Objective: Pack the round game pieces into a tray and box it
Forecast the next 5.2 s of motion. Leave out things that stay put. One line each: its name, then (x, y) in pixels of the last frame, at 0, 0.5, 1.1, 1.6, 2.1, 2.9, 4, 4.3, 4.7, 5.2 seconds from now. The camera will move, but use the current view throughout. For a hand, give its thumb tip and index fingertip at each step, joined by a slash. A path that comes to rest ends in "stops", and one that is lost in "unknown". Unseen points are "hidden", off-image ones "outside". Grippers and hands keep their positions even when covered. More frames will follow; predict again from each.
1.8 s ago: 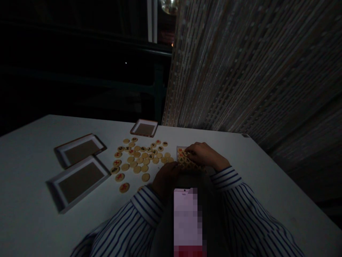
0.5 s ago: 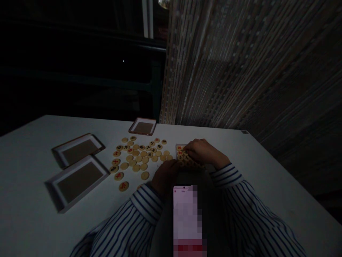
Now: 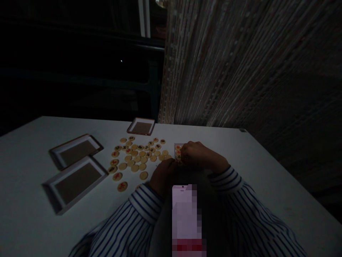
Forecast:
right hand: (185, 158)/(186, 160) (183, 158)/(184, 159) (182, 155)/(183, 157) (181, 157)/(179, 157) (186, 154)/(185, 155) (194, 149)/(190, 149) (189, 152)/(183, 151) stops

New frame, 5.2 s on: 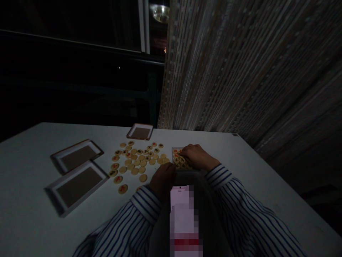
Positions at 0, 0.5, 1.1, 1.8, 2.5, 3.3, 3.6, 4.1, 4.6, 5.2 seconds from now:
left hand: (174, 173)/(177, 168) (173, 173)/(177, 169) (174, 174)/(178, 168) (174, 174)/(179, 168) (180, 173)/(182, 170) (123, 154)/(121, 149) (104, 150)/(105, 148) (105, 150)/(106, 150) (132, 147)/(132, 147) (160, 140)/(161, 137)
right hand: (184, 157)/(181, 157) (192, 156)/(188, 151) (196, 170)/(194, 157) (198, 170)/(194, 158) (201, 163)/(199, 158) (200, 166)/(197, 164) (200, 168)/(197, 167) (199, 168)/(197, 167) (197, 164)/(195, 162) (188, 139)/(185, 138)

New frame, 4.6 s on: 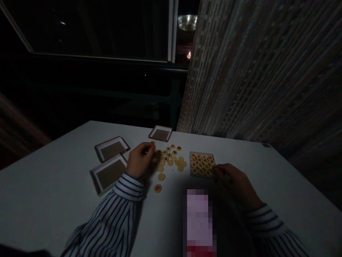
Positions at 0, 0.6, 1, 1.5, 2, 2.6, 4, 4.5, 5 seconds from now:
round wooden game piece: (179, 148) hidden hidden hidden (180, 139) (185, 140) (186, 138) (187, 137) (188, 138)
left hand: (154, 147)/(154, 147) (179, 142)/(180, 140) (181, 148)/(181, 149) (181, 148)/(181, 149) (182, 140)/(183, 136) (190, 142)/(188, 138) (192, 139)/(188, 139) (191, 137)/(189, 138) (190, 135)/(188, 136)
right hand: (217, 172)/(215, 170) (208, 145)/(205, 143) (202, 140)/(200, 138) (203, 142)/(201, 139) (204, 141)/(202, 138) (201, 139)/(199, 136) (203, 143)/(201, 139) stops

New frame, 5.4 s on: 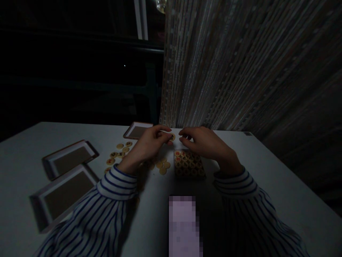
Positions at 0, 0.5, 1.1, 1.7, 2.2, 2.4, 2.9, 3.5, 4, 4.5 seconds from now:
round wooden game piece: (173, 137) (173, 136) (175, 137) (175, 135) (175, 135) (176, 137) (177, 143) (180, 144) (182, 150) (181, 150)
left hand: (174, 134)/(172, 132) (175, 133)/(173, 134) (178, 136)/(177, 137) (176, 135)/(174, 135) (174, 134)/(172, 133) (174, 136)/(173, 135) (175, 141)/(174, 141) (170, 142)/(170, 141) (171, 146)/(170, 144) (170, 147)/(170, 146)
right hand: (182, 139)/(179, 135) (179, 138)/(175, 138) (180, 138)/(177, 138) (179, 136)/(175, 134) (176, 140)/(173, 134) (176, 141)/(173, 136) (177, 146)/(176, 142) (180, 147)/(179, 142) (183, 153)/(181, 149) (183, 154)/(179, 148)

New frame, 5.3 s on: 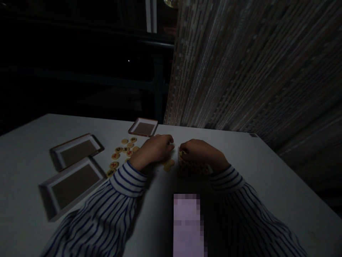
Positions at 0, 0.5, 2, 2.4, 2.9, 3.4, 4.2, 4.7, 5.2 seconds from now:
round wooden game piece: hidden hidden hidden hidden (161, 150) (160, 149) (161, 148) (162, 147) (166, 140)
left hand: (175, 146)/(173, 144) (175, 146)/(173, 145) (174, 146)/(171, 145) (166, 142)/(166, 139) (160, 141)/(158, 139) (159, 149)/(161, 149) (162, 149)/(163, 151) (161, 149)/(163, 151) (165, 143)/(169, 137)
right hand: (185, 154)/(182, 153) (184, 154)/(181, 154) (186, 154)/(182, 155) (184, 150)/(183, 151) (181, 141)/(182, 143) (179, 143)/(180, 145) (179, 144)/(179, 146) (179, 144)/(179, 145) (180, 142)/(179, 142)

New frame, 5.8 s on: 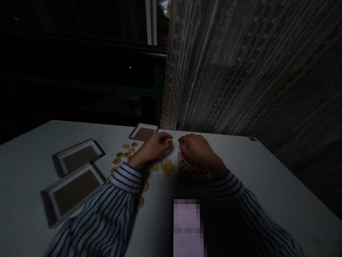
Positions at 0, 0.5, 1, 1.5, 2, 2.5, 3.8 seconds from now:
round wooden game piece: (169, 141) (172, 143) (175, 142) stops

